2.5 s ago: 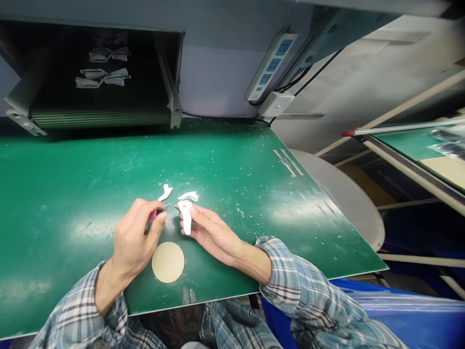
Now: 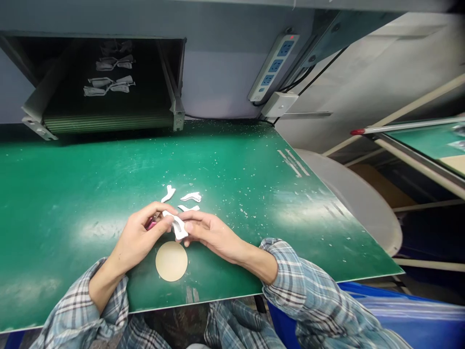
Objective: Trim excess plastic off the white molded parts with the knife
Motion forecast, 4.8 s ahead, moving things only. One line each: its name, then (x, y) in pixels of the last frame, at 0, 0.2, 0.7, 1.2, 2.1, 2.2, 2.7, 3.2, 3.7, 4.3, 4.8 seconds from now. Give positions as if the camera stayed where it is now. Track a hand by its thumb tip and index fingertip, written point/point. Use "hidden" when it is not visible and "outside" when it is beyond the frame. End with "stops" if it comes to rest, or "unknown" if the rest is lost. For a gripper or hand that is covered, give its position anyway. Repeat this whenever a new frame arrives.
pink-handled craft knife: (152, 222) (136, 205) (121, 216) (144, 208) (174, 228) (173, 231) (175, 234) (175, 234) (163, 230) (151, 225) (151, 228)
white molded plastic part: (177, 225) (149, 212) (144, 217) (146, 214) (151, 205) stops
white molded plastic part: (169, 194) (169, 194) (169, 194) (170, 193) (193, 224) (193, 225) (192, 227) (191, 226) (185, 218) stops
white molded plastic part: (192, 197) (192, 197) (189, 195) (190, 190) (193, 185) stops
left hand: (168, 213)/(169, 211) (147, 202)/(145, 208) (140, 201)/(138, 202) (163, 202)/(159, 203) (184, 229)/(178, 231) (187, 231)/(176, 236) (188, 232)/(174, 242) (186, 232)/(174, 245) (175, 220)/(178, 221) (181, 220)/(167, 226) (180, 220)/(166, 229)
right hand: (185, 221)/(176, 215) (196, 202)/(190, 187) (199, 200)/(188, 194) (201, 197)/(191, 188) (191, 223)/(189, 217) (191, 224)/(189, 218) (191, 224)/(189, 220) (190, 224)/(187, 219) (186, 224)/(177, 213) (184, 218)/(184, 213) (185, 215)/(186, 213)

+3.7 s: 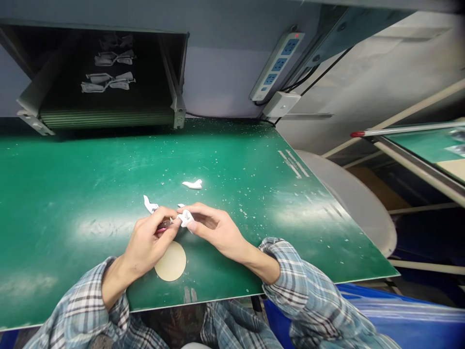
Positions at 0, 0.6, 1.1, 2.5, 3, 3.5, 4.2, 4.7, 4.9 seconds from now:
pink-handled craft knife: (162, 230) (150, 224) (150, 227) (163, 222) (163, 226) (162, 210) (173, 227) (171, 226) (158, 226)
white molded plastic part: (185, 218) (188, 215) (186, 215) (197, 209) (194, 212) (189, 219) (194, 213) stops
left hand: (175, 220)/(177, 221) (180, 219)/(166, 225) (179, 220)/(165, 228) (181, 222)/(184, 211) (181, 225)/(184, 217) (168, 212)/(167, 202) (180, 227)/(182, 224) (179, 225)/(180, 224) (178, 224)/(177, 219)
right hand: (186, 224)/(177, 213) (184, 218)/(184, 212) (185, 215)/(186, 213) (200, 199)/(184, 200) (198, 202)/(183, 202) (192, 207)/(180, 216) (199, 202)/(182, 203) (196, 204)/(182, 208) (195, 204)/(181, 209)

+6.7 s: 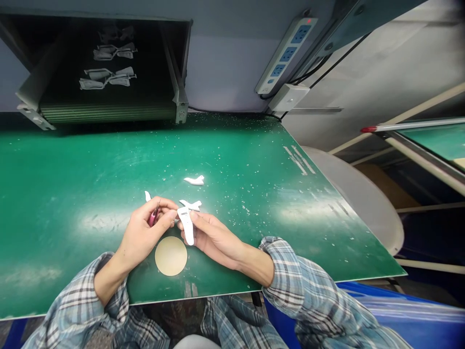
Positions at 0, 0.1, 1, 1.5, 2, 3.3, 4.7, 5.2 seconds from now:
pink-handled craft knife: (153, 217) (155, 217) (152, 213) (165, 214) (151, 222) (167, 233) (174, 231) (175, 232)
white molded plastic part: (186, 224) (186, 224) (181, 220) (184, 212) (184, 214) (184, 216) (190, 227) (192, 225)
left hand: (176, 210)/(177, 211) (178, 212)/(178, 212) (167, 210)/(168, 201) (182, 224)/(172, 216) (188, 231)/(171, 218) (185, 235)/(166, 241) (187, 233)/(173, 238) (185, 232)/(172, 241)
right hand: (189, 211)/(180, 225) (189, 212)/(180, 224) (189, 218)/(180, 213) (190, 214)/(180, 206) (190, 215)/(179, 209) (190, 217)/(180, 208) (190, 224)/(180, 217) (190, 224)/(180, 215)

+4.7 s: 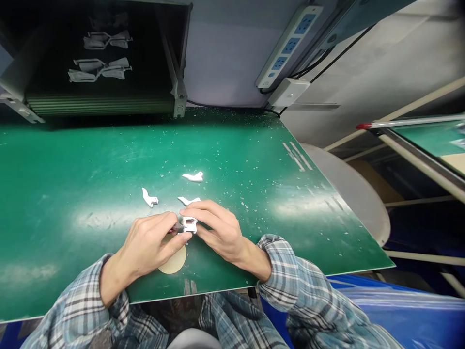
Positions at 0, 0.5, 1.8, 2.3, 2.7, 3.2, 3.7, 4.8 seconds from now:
pink-handled craft knife: (173, 229) (174, 230) hidden hidden hidden (180, 218) (180, 224) (153, 214)
white molded plastic part: (190, 225) (192, 223) hidden hidden hidden (141, 204) stops
white molded plastic part: (193, 176) (193, 176) hidden hidden hidden (199, 213) (200, 216) (195, 208)

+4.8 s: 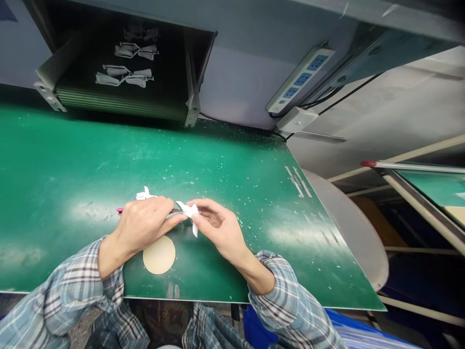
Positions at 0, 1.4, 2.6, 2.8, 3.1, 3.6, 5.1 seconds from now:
pink-handled craft knife: (150, 210) (151, 212) (151, 212) (172, 209) (163, 213) (160, 213) (155, 208)
white molded plastic part: (191, 211) (191, 213) (190, 213) (196, 209) (199, 205) (196, 207) (189, 209)
left hand: (183, 215)/(167, 215) (184, 215)/(166, 218) (184, 218)/(168, 220) (181, 214)/(180, 210) (181, 216)/(188, 210) (180, 214)/(185, 207) (188, 225)/(175, 208)
right hand: (190, 215)/(186, 207) (189, 216)/(188, 210) (189, 215)/(185, 207) (198, 203)/(188, 196) (204, 196)/(190, 190) (201, 199)/(188, 194) (195, 209)/(183, 204)

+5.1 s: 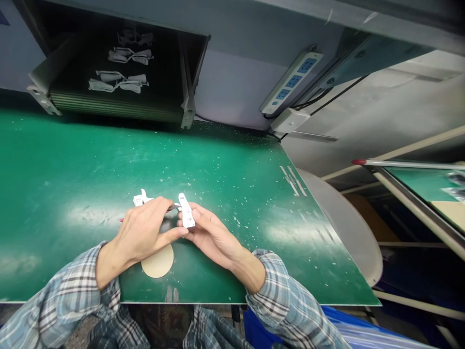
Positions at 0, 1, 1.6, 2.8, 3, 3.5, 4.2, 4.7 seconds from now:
pink-handled craft knife: (153, 211) (163, 227) (163, 220) (174, 225) (173, 225) (165, 225) (149, 217) (148, 217)
white molded plastic part: (186, 211) (192, 208) (220, 206) (213, 233) (214, 234) (210, 232) (210, 224) (211, 224)
white molded plastic part: (179, 207) (179, 207) (179, 197) (190, 221) (190, 221) (187, 219) stops
left hand: (186, 227)/(173, 211) (182, 224)/(173, 230) (173, 209)/(173, 205) (185, 226)/(170, 234) (185, 226)/(170, 236) (181, 222)/(172, 229) (179, 219)/(165, 217) (180, 218)/(162, 219)
right hand: (192, 210)/(181, 206) (199, 208)/(190, 200) (203, 196)/(196, 192) (191, 220)/(181, 211) (191, 221)/(181, 212) (186, 223)/(178, 210) (184, 220)/(184, 215) (184, 221)/(186, 216)

